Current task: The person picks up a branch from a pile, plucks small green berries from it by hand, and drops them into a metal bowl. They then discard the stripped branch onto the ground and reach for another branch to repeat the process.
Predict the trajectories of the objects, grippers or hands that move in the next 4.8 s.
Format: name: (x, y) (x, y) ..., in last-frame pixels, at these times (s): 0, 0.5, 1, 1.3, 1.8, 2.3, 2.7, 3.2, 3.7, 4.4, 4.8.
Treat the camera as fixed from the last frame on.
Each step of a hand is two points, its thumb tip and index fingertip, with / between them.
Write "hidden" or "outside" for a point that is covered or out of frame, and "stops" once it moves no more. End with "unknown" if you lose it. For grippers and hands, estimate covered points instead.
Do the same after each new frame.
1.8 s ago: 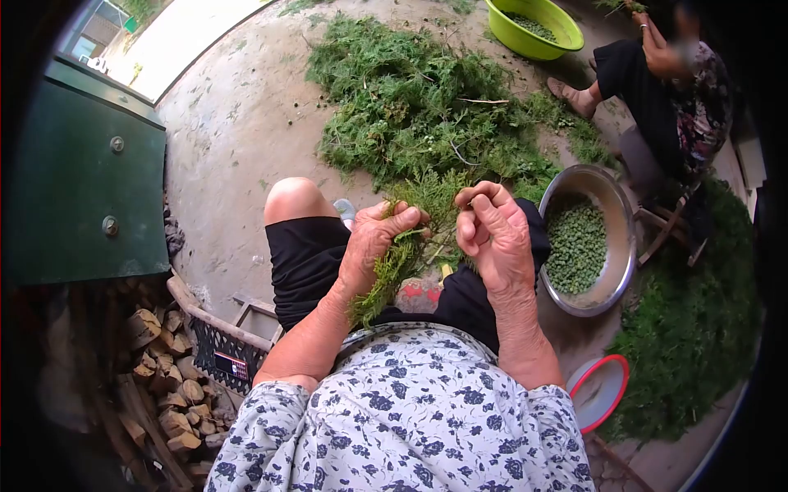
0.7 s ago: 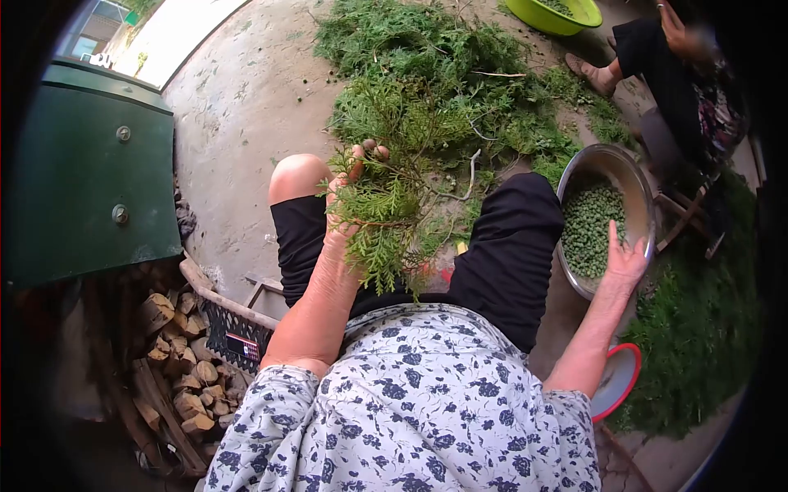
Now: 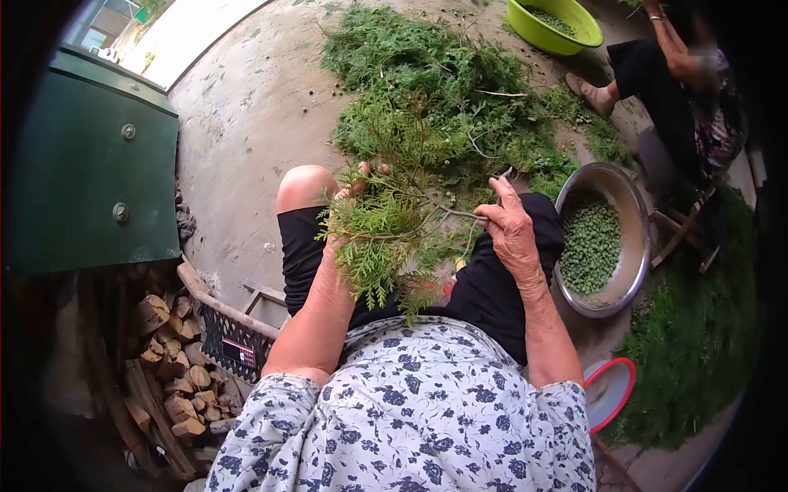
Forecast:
leafy cypress branch: (396, 207) (443, 103) (387, 131) (365, 131) (412, 128) outside hidden hidden hidden hidden hidden
forked cypress branch with berries: (463, 133) (463, 133) (463, 133) (463, 133) (463, 133) (463, 133) (463, 133) (463, 133) (461, 129) (453, 72) (426, 103)
left hand: (343, 187)/(365, 163) (337, 164)/(354, 160) (394, 174)/(398, 164) (373, 161)/(380, 157) (338, 119)/(348, 123) (312, 103)/(320, 104) (309, 103)/(316, 102) (318, 61)/(326, 61) (341, 55)/(350, 56) (374, 69)/(380, 66) (397, 116)/(398, 107)
right hand: (491, 219)/(483, 197) (507, 186)/(494, 186) (468, 208)/(452, 217) (451, 224)/(441, 228) (480, 184)/(482, 185) outside (410, 119)/(407, 116) (464, 201)/(463, 202) (472, 158)/(480, 154) (468, 118)/(460, 124) (460, 156)/(446, 162)

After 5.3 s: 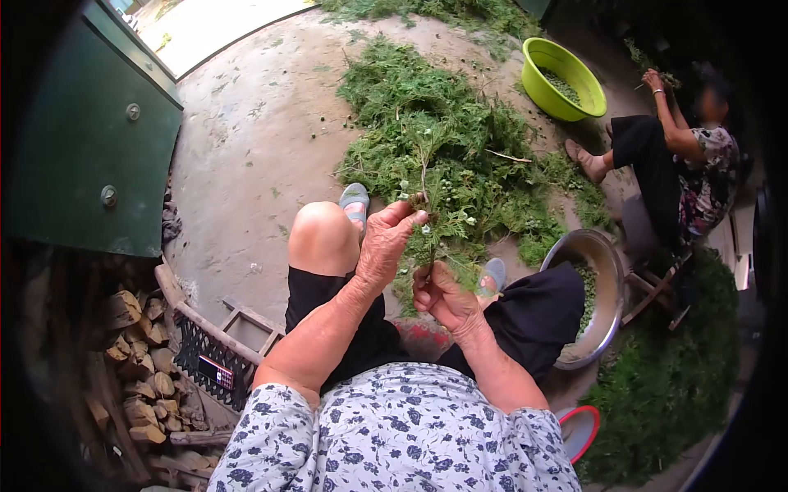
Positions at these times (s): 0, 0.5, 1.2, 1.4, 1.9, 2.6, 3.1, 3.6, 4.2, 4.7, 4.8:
forked cypress branch with berries: (431, 212) (437, 251) (451, 280) (449, 281) (448, 281) (445, 272) (450, 270) (450, 272) (451, 235) (467, 229) (466, 225)
handful of green berries: hidden hidden hidden hidden (466, 255) hidden hidden (472, 247) (480, 273) hidden hidden
left hand: (423, 213)/(426, 208) (427, 224)/(422, 230) (447, 251)/(446, 244) (448, 250)/(447, 242) (449, 256)/(446, 248) (442, 235)/(442, 235) (451, 245)/(446, 246) (451, 250)/(447, 260) (423, 216)/(421, 225) (450, 249)/(446, 238) (444, 236)/(437, 225)
right hand: (441, 265)/(425, 272) (481, 247)/(476, 241) (460, 248)/(459, 239) (462, 248)/(460, 240) (470, 248)/(465, 239) (469, 255)/(465, 247) (464, 252)/(470, 237) (481, 244)/(474, 236) (490, 249)/(477, 261) (468, 252)/(467, 263) (465, 252)/(465, 264)

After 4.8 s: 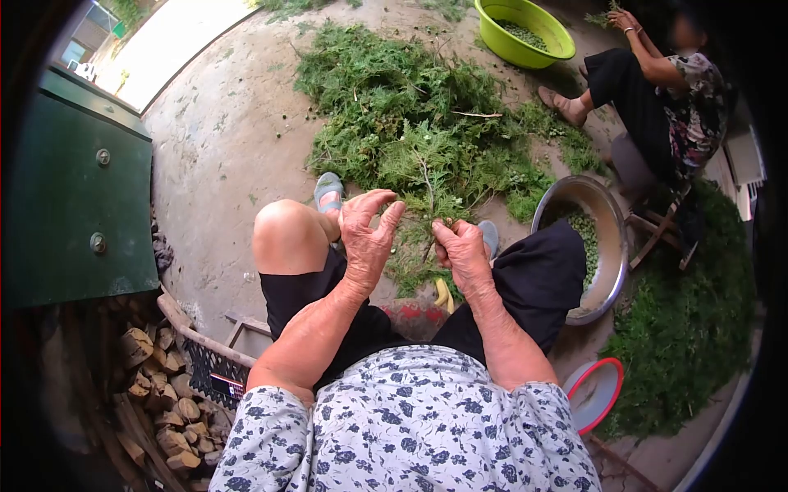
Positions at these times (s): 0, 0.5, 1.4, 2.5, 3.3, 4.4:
forked cypress branch with berries: (428, 194) (428, 204) (404, 210) (413, 217) (418, 223) (427, 223)
left hand: (404, 211)/(396, 200) (434, 229)/(413, 196) (412, 218)/(412, 214) (424, 234)/(421, 232) (423, 240)/(415, 240) (421, 220)/(415, 212)
right hand: (435, 223)/(437, 235) (418, 246)/(422, 242) (410, 251)/(414, 245) (450, 210)/(443, 212) (445, 220)/(436, 222) (427, 226)/(434, 238)

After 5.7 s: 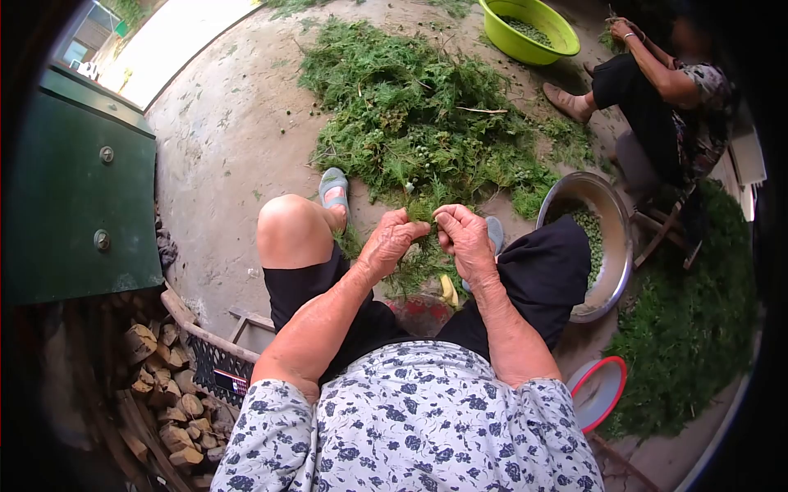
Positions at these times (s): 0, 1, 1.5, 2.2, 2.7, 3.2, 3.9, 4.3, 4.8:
forked cypress branch with berries: (416, 228) (422, 233) (421, 230) (403, 220) (371, 213) (370, 209) (480, 172) (433, 226) hidden
left hand: (429, 227)/(429, 227) (441, 244)/(432, 230) (436, 226)/(430, 215) (392, 187)/(395, 189) (346, 171)/(360, 169) (322, 169)/(336, 164) (304, 161)/(326, 160) (281, 106)/(295, 105) (286, 79)/(297, 79)
right hand: (439, 217)/(435, 217) (439, 211)/(435, 201) (442, 214)/(442, 206) (567, 180)/(569, 171) (622, 217)/(625, 210) (459, 245)/(453, 225) (506, 198)/(501, 204) (481, 226)/(483, 224) outside

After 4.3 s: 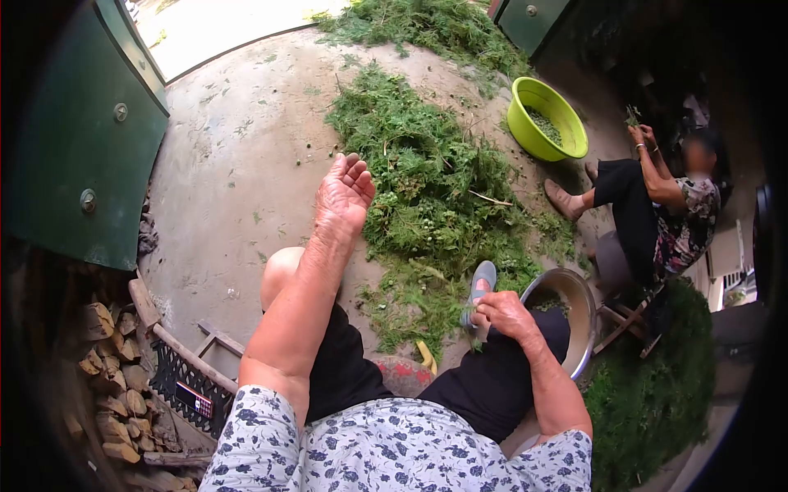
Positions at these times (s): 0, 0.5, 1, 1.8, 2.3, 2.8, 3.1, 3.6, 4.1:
small cypress sprig with berries: hidden (423, 207) (423, 207) (428, 181) (445, 141) (470, 150) (482, 149) (488, 165) (494, 166)
left hand: (338, 155)/(351, 159) (347, 128)/(356, 132) (358, 122)/(368, 127) (403, 142)/(395, 145) (442, 154)/(439, 157) (460, 158)/(459, 158) (450, 146)/(446, 127) (476, 176)/(475, 171) (479, 178)/(476, 176)
right hand: (479, 310)/(481, 308) (496, 87)/(493, 84) (445, 237)/(441, 236) (433, 217)/(438, 198) (442, 195)/(439, 176) (474, 174)/(476, 165) (485, 171)/(484, 163) (491, 163)/(484, 160) (496, 160)/(490, 157)

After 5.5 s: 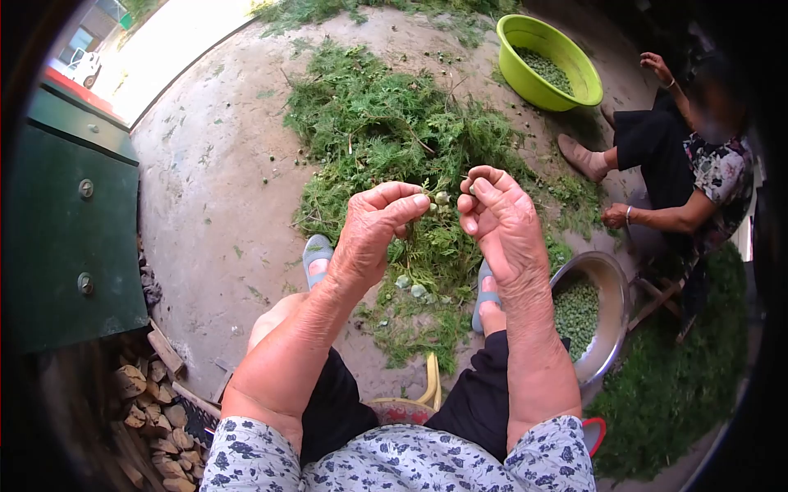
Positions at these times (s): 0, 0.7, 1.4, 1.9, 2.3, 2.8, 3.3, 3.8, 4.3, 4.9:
small cypress sprig with berries: (425, 240) (418, 238) (405, 229) (399, 236) (420, 232) (425, 238) (422, 244) (417, 251) (412, 246) (422, 247)
handful of green berries: (473, 197) (468, 205) (463, 213) hidden hidden hidden (454, 212) (443, 217) (576, 227) hidden
left hand: (427, 200)/(425, 196) (423, 194)/(426, 200) (389, 173)/(393, 181) (398, 186)/(401, 192) (421, 205)/(424, 190) (428, 206)/(430, 201) (433, 215)/(429, 212) (436, 221)/(434, 218) (417, 199)/(417, 196) (424, 199)/(423, 196)
right hand: (482, 179)/(474, 174) (452, 196)/(444, 193) (467, 195)/(462, 185) (401, 242)/(401, 219) (430, 210)/(425, 210) (455, 194)/(447, 185) (455, 194)/(444, 190) (446, 203)/(440, 202) (585, 215)/(585, 214) (616, 242)/(611, 236)

